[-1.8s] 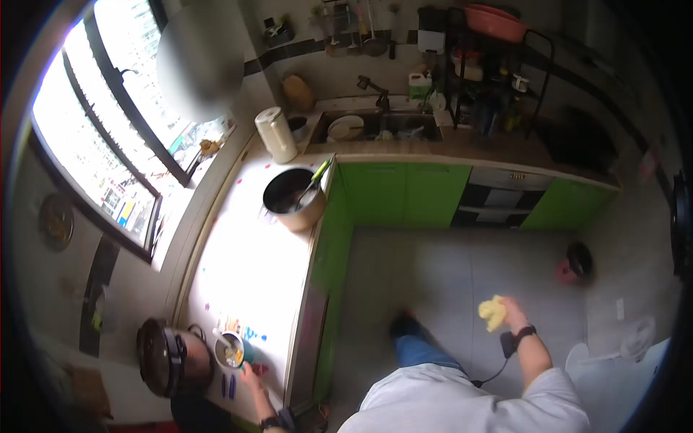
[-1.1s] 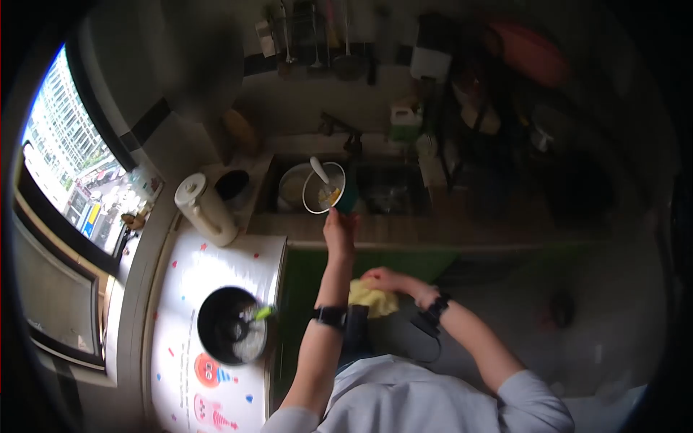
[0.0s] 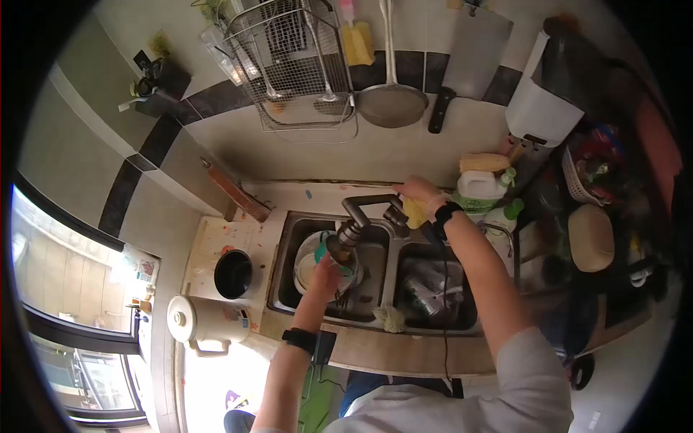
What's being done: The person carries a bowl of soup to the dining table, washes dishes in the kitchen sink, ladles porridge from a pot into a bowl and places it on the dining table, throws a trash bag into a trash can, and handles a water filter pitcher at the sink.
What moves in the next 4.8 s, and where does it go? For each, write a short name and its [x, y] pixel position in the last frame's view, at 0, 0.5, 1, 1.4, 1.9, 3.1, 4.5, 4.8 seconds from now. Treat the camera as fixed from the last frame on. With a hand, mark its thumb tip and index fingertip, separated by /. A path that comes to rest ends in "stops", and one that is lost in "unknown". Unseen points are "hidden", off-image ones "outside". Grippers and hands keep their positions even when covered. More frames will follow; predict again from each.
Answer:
yellow cloth: [414, 211] [410, 209] [409, 214] [340, 274] [344, 272] [346, 255] [360, 258] [352, 255]
left hand: [324, 252]/[330, 257] [342, 229]/[349, 225] [343, 237]/[352, 233] [324, 247]/[339, 245] [326, 253]/[332, 250] [357, 261]/[357, 254] [354, 244]/[349, 243] [354, 252]/[344, 247]
right hand: [394, 188]/[406, 191] [392, 192]/[404, 193] [397, 195]/[401, 191] [333, 254]/[328, 248] [341, 238]/[343, 234] [348, 242]/[348, 247] [380, 209]/[382, 204] [370, 228]/[370, 220]

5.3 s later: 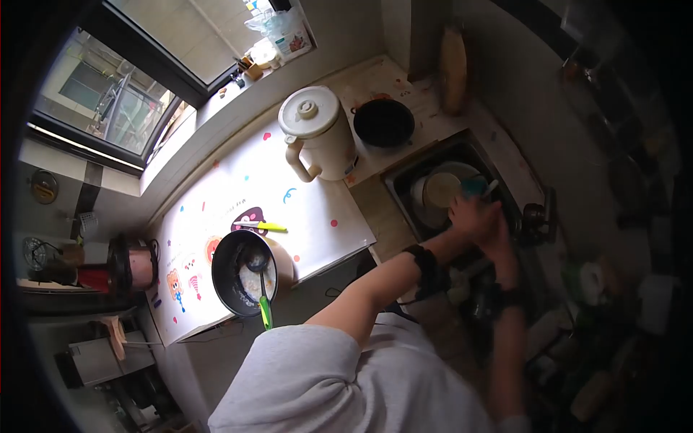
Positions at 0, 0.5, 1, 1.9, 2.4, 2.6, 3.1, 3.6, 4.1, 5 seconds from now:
yellow cloth: [481, 228] [462, 235] [474, 241] [484, 229] [489, 222] [483, 263] [475, 379] [474, 387] stops
left hand: [497, 212]/[477, 194] [493, 228]/[501, 216] [505, 224]/[510, 222] [487, 193]/[484, 181] [486, 194]/[481, 204] [457, 210]/[450, 191] [461, 307]/[465, 286] [426, 362]/[441, 348] [380, 369]/[380, 364] [440, 426]/[437, 423]
right hand: [499, 208]/[476, 205] [469, 241]/[467, 229] [483, 232]/[475, 222] [475, 210]/[476, 214] [482, 234]/[502, 220] [482, 273]/[481, 268] [473, 386]/[491, 377] [442, 414]/[453, 405] outside/[467, 427] outside

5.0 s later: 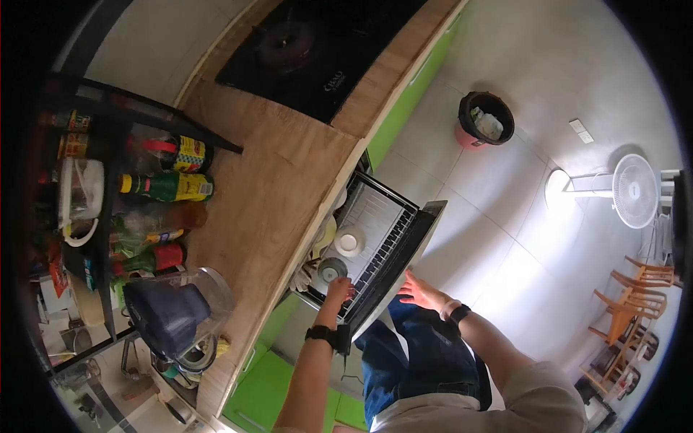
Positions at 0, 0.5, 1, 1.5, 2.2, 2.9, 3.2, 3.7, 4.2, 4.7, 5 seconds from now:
dish rack drawer: [381, 258] [382, 246] [370, 266] [313, 268] hidden hidden hidden hidden hidden hidden hidden
small white and yellow bowl: [349, 241] [351, 235] [336, 306] outside outside outside outside outside outside outside outside
left hand: [349, 278]/[351, 280] [368, 241]/[341, 223] [343, 308]/[335, 292] outside outside outside outside outside outside outside outside
right hand: [408, 270]/[394, 281] [394, 283]/[394, 277] [391, 278]/[386, 278] [311, 291]/[318, 290] outside outside outside outside outside outside outside

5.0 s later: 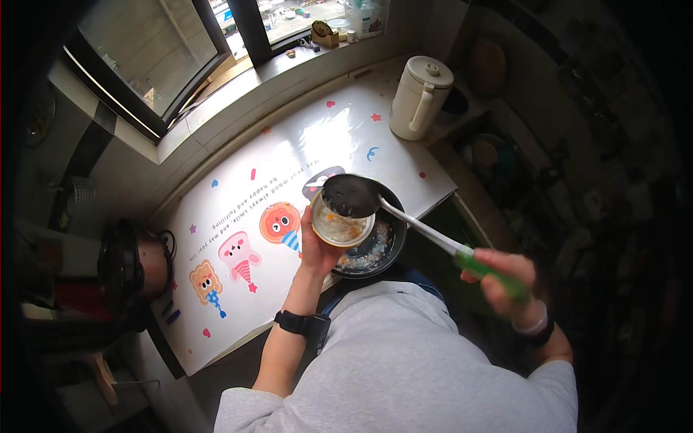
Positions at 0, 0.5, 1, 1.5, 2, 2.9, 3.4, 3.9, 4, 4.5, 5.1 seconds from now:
small white and yellow bowl: [343, 219] [290, 215] [289, 218] [288, 218] [318, 207] [306, 207] [293, 218] [291, 218] [291, 218] [286, 222] [280, 226]
green-handled ladle: [422, 229] [405, 221] [370, 220] [388, 223] [416, 185] [428, 185] [377, 173] [368, 214] [371, 193] [380, 190] [392, 209]
left hand: [306, 206]/[337, 196] [255, 220]/[282, 202] [255, 223]/[281, 205] [255, 221]/[282, 205] [283, 201]/[314, 189] [268, 207]/[299, 191] [260, 224]/[286, 206] stops
right hand: [482, 279]/[480, 253] [426, 223]/[426, 222] [393, 238]/[385, 228] [439, 216]/[424, 218] [504, 202]/[480, 189] [511, 188]/[492, 189] [371, 163]/[386, 170] [401, 228]/[388, 219] [405, 210]/[391, 199] [415, 206]/[401, 195] [429, 216]/[412, 209]

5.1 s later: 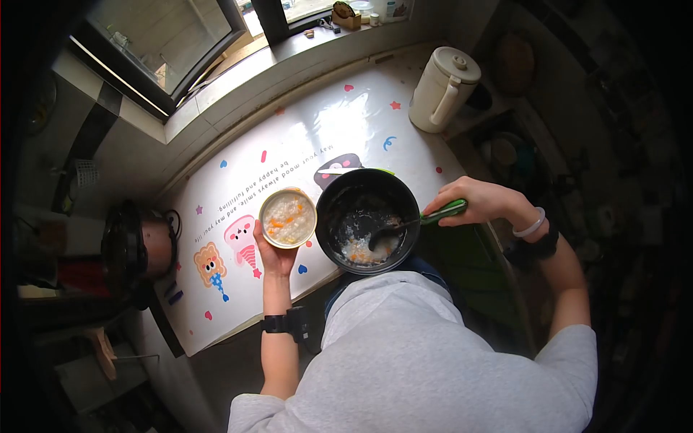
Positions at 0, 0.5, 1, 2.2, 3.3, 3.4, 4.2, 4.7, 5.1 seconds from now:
small white and yellow bowl: [288, 219] [292, 244] [285, 246] stops
green-handled ladle: [412, 224] [400, 207] [390, 197] [414, 155] [282, 182] [283, 187] [304, 244] [274, 172] [313, 217]
rice cooker inner pot: [367, 221] [367, 221] [367, 221] [309, 153] [220, 191] [206, 200] [193, 215] [217, 188] [259, 183]
left hand: [256, 221]/[282, 205] [269, 232]/[282, 230] [261, 233]/[262, 232] [274, 205]/[284, 196] [215, 228]/[224, 226] [205, 235]/[212, 232] [199, 247]/[204, 244] [209, 232]/[215, 224] [232, 218]/[240, 219]
right hand: [446, 224]/[429, 214] [428, 217]/[407, 214] [390, 184]/[403, 188] [454, 179]/[443, 154] [336, 157]/[327, 167] [343, 159]/[332, 167] [349, 261]/[341, 241] [328, 179]/[320, 154] [340, 228]/[347, 218]

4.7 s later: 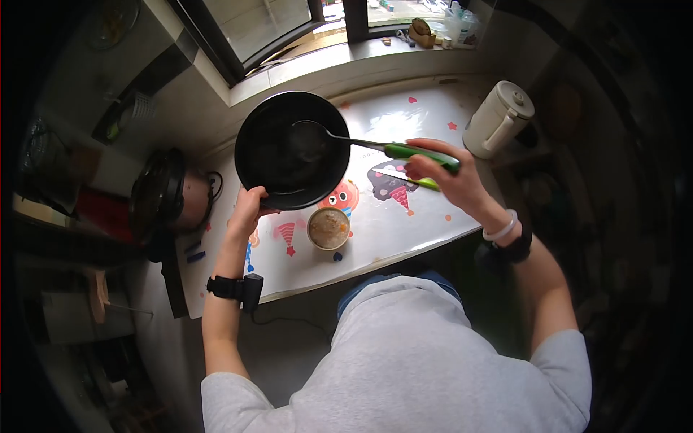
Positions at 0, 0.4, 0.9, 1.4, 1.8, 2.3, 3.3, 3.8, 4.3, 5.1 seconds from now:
green-handled ladle: [368, 144] [395, 191] [436, 166] [470, 181] [496, 148] [477, 155] [498, 159] [450, 190] [358, 231] [406, 210]
rice cooker inner pot: [292, 150] [342, 153] [402, 165] [414, 145] [425, 142] [428, 148] [433, 167] [415, 190] [400, 192] [400, 192]
left hand: [265, 193]/[272, 188] [298, 184]/[304, 187] [367, 195]/[367, 177] [387, 181]/[373, 162] [409, 191]/[386, 167] [401, 190]/[400, 175] [405, 208]/[404, 194] [399, 225]/[402, 219] [358, 252]/[366, 251] [319, 248]/[321, 225]
right hand: [416, 161]/[411, 140] [417, 206]/[425, 199] [475, 165]/[461, 170] [513, 184]/[504, 192] [531, 150]/[515, 155] [528, 163]/[518, 169] [542, 167]/[528, 171] [510, 200]/[498, 205] [396, 265]/[390, 247] [480, 218]/[465, 225]

